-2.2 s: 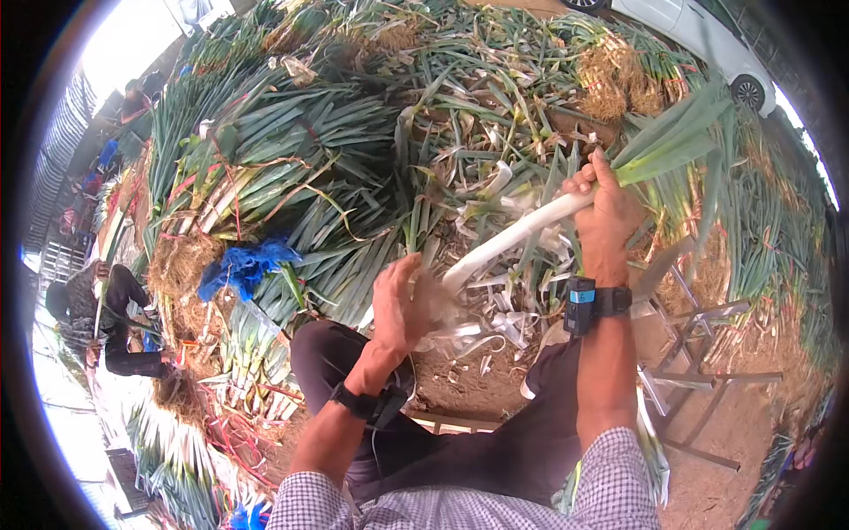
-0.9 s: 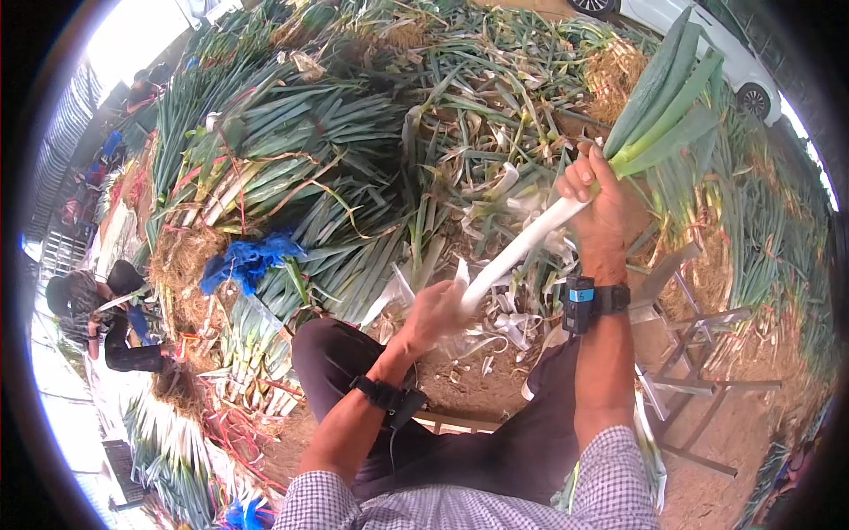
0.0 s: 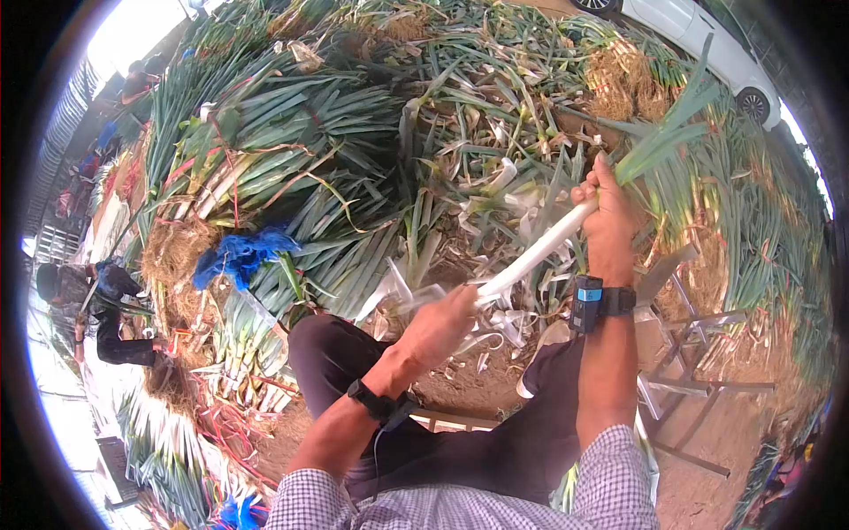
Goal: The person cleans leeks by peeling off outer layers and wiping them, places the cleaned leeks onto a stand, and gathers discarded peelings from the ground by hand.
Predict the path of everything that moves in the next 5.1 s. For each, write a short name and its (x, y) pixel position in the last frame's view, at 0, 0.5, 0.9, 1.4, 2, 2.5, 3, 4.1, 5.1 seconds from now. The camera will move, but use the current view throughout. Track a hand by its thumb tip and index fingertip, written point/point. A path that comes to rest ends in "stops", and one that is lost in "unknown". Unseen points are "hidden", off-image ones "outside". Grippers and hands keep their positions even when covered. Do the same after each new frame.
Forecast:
thick white-stalked leek: (578, 215) (583, 221) (586, 217) (586, 219) (585, 219) (591, 216) (584, 214) (585, 200) (593, 225)
left hand: (470, 317)/(475, 295) (474, 315)/(478, 309) (484, 327)/(479, 323) (499, 332)/(493, 330) (479, 311)/(475, 322) (492, 324)/(488, 322) (458, 299)/(486, 319) (463, 320)/(466, 314) (461, 297)/(452, 294)
right hand: (603, 157)/(603, 175) (608, 153)/(606, 171) (601, 153)/(597, 162) (600, 151)/(596, 164) (612, 153)/(598, 159) (621, 152)/(606, 153) (628, 160)/(615, 152) (617, 170)/(607, 159) (635, 178)/(624, 163)

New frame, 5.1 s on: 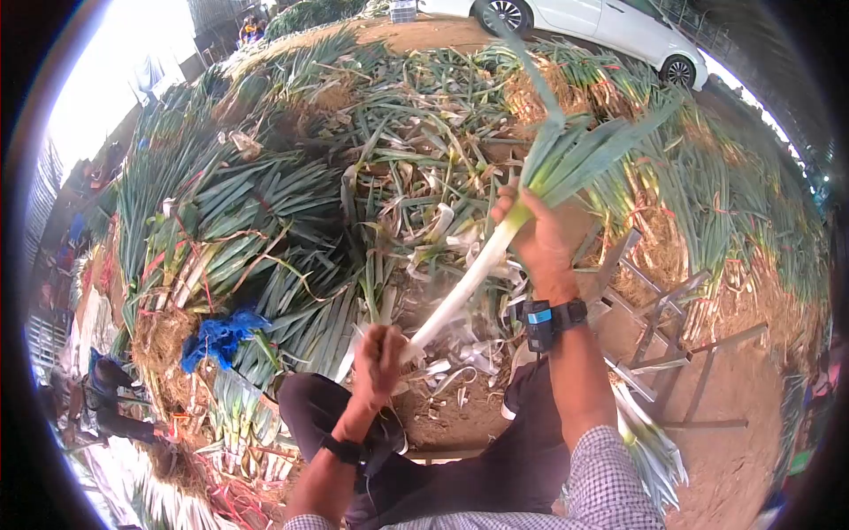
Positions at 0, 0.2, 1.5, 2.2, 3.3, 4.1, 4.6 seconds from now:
thick white-stalked leek: (497, 244) (506, 239) (756, 331) (673, 326) hidden (668, 312) (668, 312)
left hand: (399, 336)/(393, 336) (378, 326)/(370, 312) (454, 334)/(452, 333) (465, 363)/(459, 364) (351, 261)/(353, 256) (313, 286)/(311, 271) (342, 287)/(338, 271)
right hand: (525, 189)/(514, 180) (535, 188)/(523, 176) (763, 336)/(764, 336) (689, 327)/(685, 325) (521, 242)/(517, 233) (430, 298)/(433, 288) (438, 309)/(444, 307)

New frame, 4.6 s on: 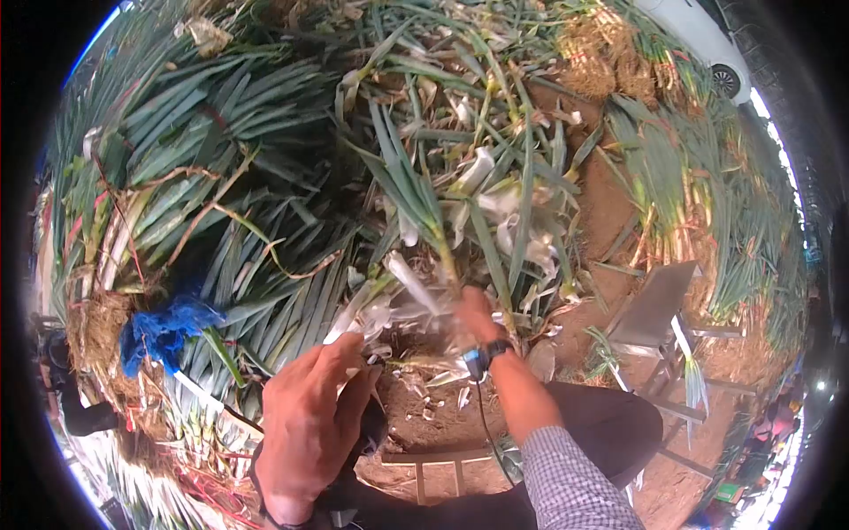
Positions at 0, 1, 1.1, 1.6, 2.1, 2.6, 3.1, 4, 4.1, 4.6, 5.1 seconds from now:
slender leek with dirty outer skin: (444, 254) (480, 247) (510, 264) (626, 316) (597, 307) (540, 299) (546, 284) (622, 311) (622, 321) (600, 320) (695, 317)
left hand: (370, 375)/(362, 346) (495, 330)/(494, 327) (514, 344)/(512, 337) (594, 393)/(596, 376) (572, 371)/(556, 376) (527, 356)/(524, 353) (537, 365)/(537, 355) (604, 315)/(609, 328) (609, 324)/(613, 330) (550, 286)/(572, 292) (508, 314)/(489, 309)
right hand: (456, 298)/(462, 295) (489, 409)/(490, 389) (525, 383)/(528, 365) (629, 312)/(608, 313) (613, 322)/(619, 291) (595, 331)/(596, 330) (639, 301)/(621, 282) (642, 293)/(624, 278) (641, 300)/(627, 283) (652, 327)/(641, 298) (739, 277)/(724, 268)

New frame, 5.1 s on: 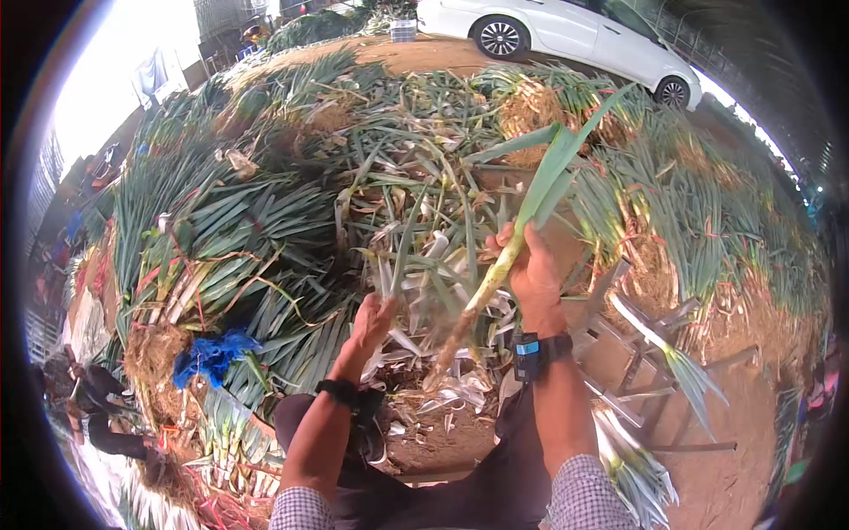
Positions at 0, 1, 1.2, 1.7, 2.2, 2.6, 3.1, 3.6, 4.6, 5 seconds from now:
slender leek with dirty outer skin: (504, 262) (479, 280) (476, 282) (488, 281) (487, 278) (471, 288) (434, 304) (438, 306) (443, 302) (473, 296)
left hand: (403, 297)/(403, 304) (461, 313)/(456, 315) (458, 315)/(451, 316) (401, 315)/(402, 327) (466, 304)/(470, 298) (451, 315)/(445, 306) (441, 321)/(449, 331) (441, 327)/(450, 333) (435, 319)/(442, 327) (400, 305)/(411, 306)
right hand: (528, 224)/(514, 225) (499, 236)/(481, 239) (496, 239)/(476, 243) (539, 225)/(507, 229) (527, 232)/(497, 235) (485, 248)/(472, 249) (441, 285)/(430, 271) (450, 275)/(455, 253) (474, 275)/(470, 276) (481, 262)/(477, 265)

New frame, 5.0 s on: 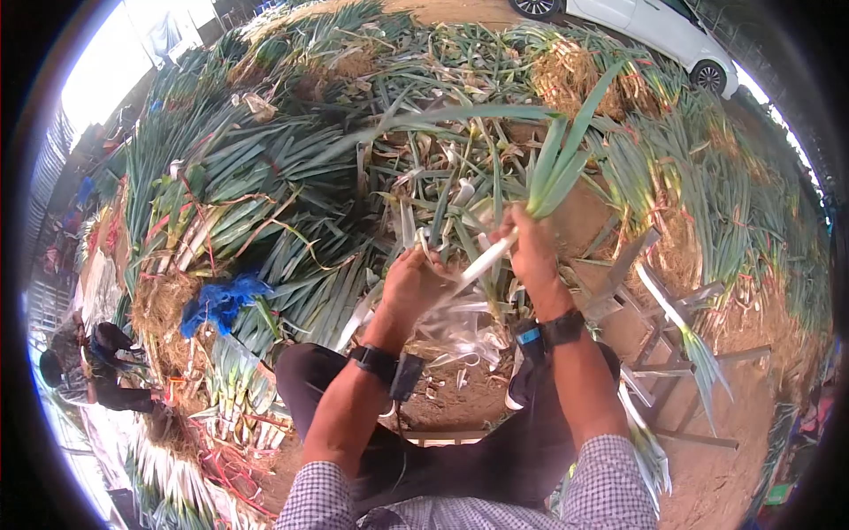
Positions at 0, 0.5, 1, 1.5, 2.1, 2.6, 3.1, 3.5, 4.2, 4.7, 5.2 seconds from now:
slender leek with dirty outer skin: (504, 244) (562, 234) (555, 206) (546, 202) (536, 207) (527, 219) (521, 222) (525, 231) (573, 224) (582, 226) (554, 212)
left hand: (424, 248)/(436, 250) (345, 236)/(353, 246) (451, 269)/(442, 236) (464, 262)/(458, 243) (486, 242)/(485, 241) (506, 256)/(498, 246) (452, 225)/(472, 231) (418, 266)/(435, 276) (496, 303)/(504, 286) (469, 330)/(463, 297) (486, 312)/(499, 317)
right hand: (515, 207)/(511, 210) (594, 203)/(592, 211) (592, 178)/(588, 181) (560, 177)/(555, 177) (540, 186)/(543, 189) (528, 185)/(530, 198) (523, 193)/(522, 202) (542, 185)/(538, 201) (599, 177)/(597, 182) (608, 176)/(601, 192) (567, 179)/(559, 183)

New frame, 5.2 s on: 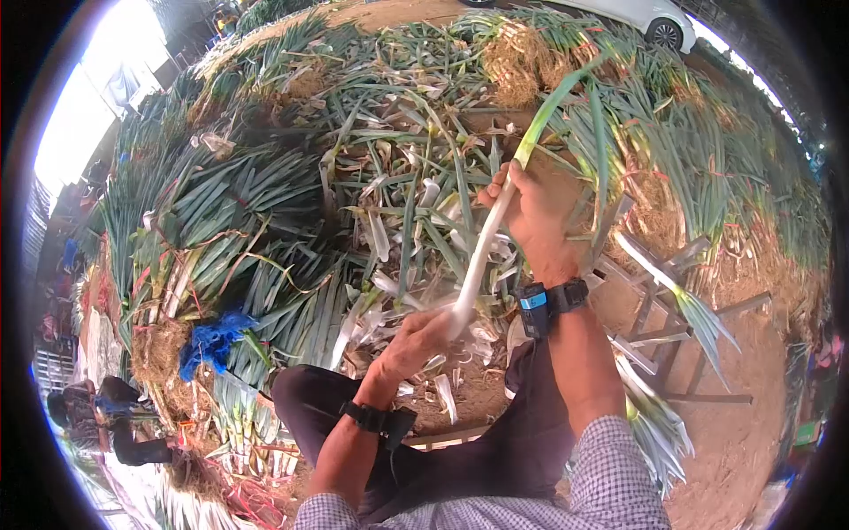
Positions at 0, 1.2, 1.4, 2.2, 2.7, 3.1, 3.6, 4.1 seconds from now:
slender leek with dirty outer skin: (504, 199) (428, 222) (427, 214) (407, 226) (374, 238) (357, 236) (336, 279) (246, 282)
blue mesh cloth: (215, 341) (215, 341) (215, 341) (214, 342) (138, 257) (367, 297) (379, 315) (304, 301)
left hand: (449, 313)/(468, 315) (397, 260)/(399, 258) (311, 286)/(315, 283) (209, 329)/(206, 331) (110, 295)/(112, 288) (321, 286)/(317, 277) (353, 321)/(333, 306) (264, 317)/(260, 307)
right hand: (514, 162)/(506, 168) (429, 202)/(416, 205) (425, 189)/(414, 194) (401, 208)/(404, 209) (369, 223)/(368, 227) (361, 218)/(348, 227) (349, 267)/(346, 252) (364, 343)/(366, 323)

